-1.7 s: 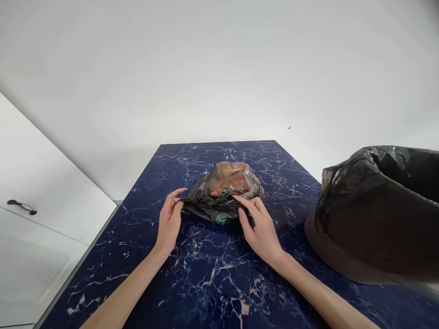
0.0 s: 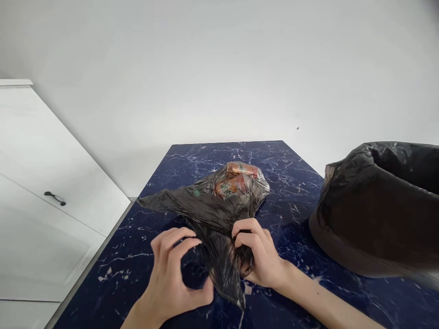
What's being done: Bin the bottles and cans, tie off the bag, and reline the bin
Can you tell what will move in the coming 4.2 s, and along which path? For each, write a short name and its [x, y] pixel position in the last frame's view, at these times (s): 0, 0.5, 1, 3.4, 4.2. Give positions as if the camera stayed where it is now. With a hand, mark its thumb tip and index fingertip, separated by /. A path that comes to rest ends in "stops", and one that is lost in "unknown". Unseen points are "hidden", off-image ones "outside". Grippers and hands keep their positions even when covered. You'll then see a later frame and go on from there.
black plastic bag: [218, 216] [217, 224] [212, 224] [221, 227] [216, 238]
left hand: [202, 254]/[196, 241] [205, 270]/[209, 277] [199, 292]/[209, 302] [189, 186]/[184, 179] [105, 174]/[91, 170]
right hand: [240, 247]/[234, 249] [277, 261]/[266, 234] [229, 239]/[227, 231] [233, 160]/[232, 165] [219, 190]/[219, 182]

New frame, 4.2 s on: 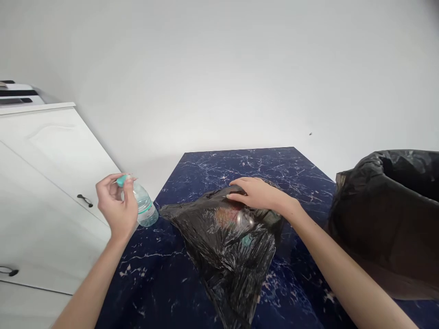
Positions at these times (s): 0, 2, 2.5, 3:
black plastic bag: [225, 242] [239, 252] [234, 245] [230, 246]
clear bottle with teal cap: [141, 202] [150, 193] stops
orange soda can: hidden hidden [154, 248] [129, 247]
left hand: [131, 180]/[121, 177] [217, 239]/[220, 224] [148, 264]/[135, 234] [122, 256]/[108, 234]
right hand: [228, 196]/[228, 188] [230, 216]/[217, 212] [239, 204]/[226, 198] [236, 207]/[223, 198]

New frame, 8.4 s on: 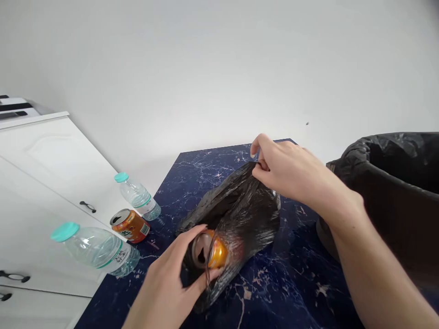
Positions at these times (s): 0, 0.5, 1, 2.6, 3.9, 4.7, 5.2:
black plastic bag: [237, 219] [229, 225] [228, 232] [231, 258] [227, 264] [237, 273] [241, 282]
orange soda can: [209, 250] [133, 233] [152, 228] [148, 225] stops
left hand: [208, 262]/[204, 227] [138, 238]/[119, 212] [153, 221]/[141, 206] [241, 229]/[240, 209] [224, 222]/[224, 203] [196, 303]/[208, 271] unknown
right hand: [263, 166]/[256, 158] [271, 166]/[265, 158] [265, 172]/[260, 165] [237, 303]/[236, 304] [253, 232]/[253, 210] [283, 270]/[287, 236] outside/[288, 286]

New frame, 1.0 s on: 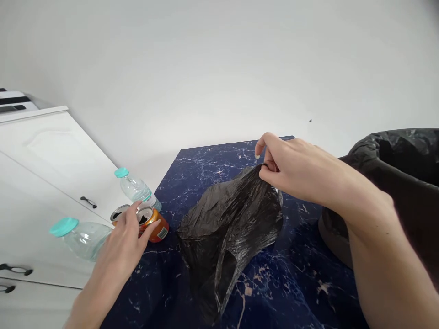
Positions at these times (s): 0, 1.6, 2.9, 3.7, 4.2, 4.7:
black plastic bag: [230, 228] [232, 254] [227, 260] [238, 269] [242, 279] [229, 245]
left hand: [154, 217]/[141, 202] [242, 226]/[242, 206] [225, 218]/[225, 200] [196, 298]/[208, 267] unknown
right hand: [269, 168]/[263, 161] [239, 300]/[237, 300] [255, 229]/[255, 207] [284, 267]/[289, 233] [310, 328]/[290, 283] [330, 322]/[313, 292]

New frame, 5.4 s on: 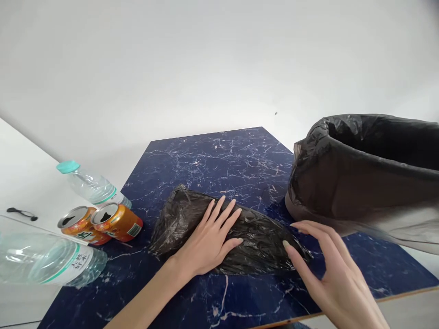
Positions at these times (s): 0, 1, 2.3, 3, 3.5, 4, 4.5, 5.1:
black plastic bag: [230, 236] [211, 230] [220, 267] [272, 241] [266, 236] [254, 234] [240, 206] [243, 188]
left hand: [241, 241]/[246, 209] [199, 201]/[202, 187] [146, 259]/[146, 229] [263, 282]/[273, 241] [260, 278]/[273, 239] [214, 225]/[218, 211] [194, 208]/[198, 207] [195, 213]/[198, 210]
right hand: [289, 246]/[289, 228] [254, 246]/[246, 217] [193, 317]/[196, 317] [312, 252]/[338, 231] [253, 248]/[248, 218] [243, 239]/[246, 211] [231, 210]/[237, 191] [220, 211]/[226, 193]

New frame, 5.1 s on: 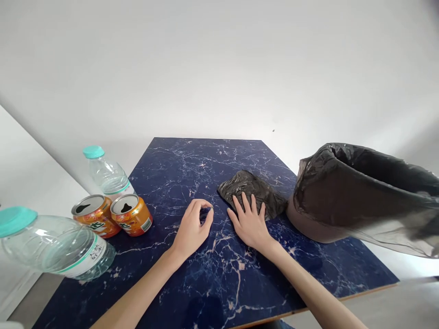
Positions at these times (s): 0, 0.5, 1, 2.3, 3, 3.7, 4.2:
black plastic bag: [251, 192] [261, 175] [272, 173] [276, 172] stops
bin with black liner: [357, 195] [357, 195] [357, 195] [338, 192] [247, 181] [234, 169] [234, 168]
left hand: [212, 210]/[214, 208] [213, 214]/[213, 210] [214, 216]/[216, 214] [215, 218]/[217, 216] [210, 210]/[208, 204] [174, 136]/[178, 129] [190, 118]/[200, 119]
right hand: [229, 212]/[234, 196] [244, 183]/[248, 174] [256, 180]/[258, 172] [354, 182]/[358, 186] [267, 181]/[272, 187] [290, 116]/[265, 112] [274, 114]/[253, 121]

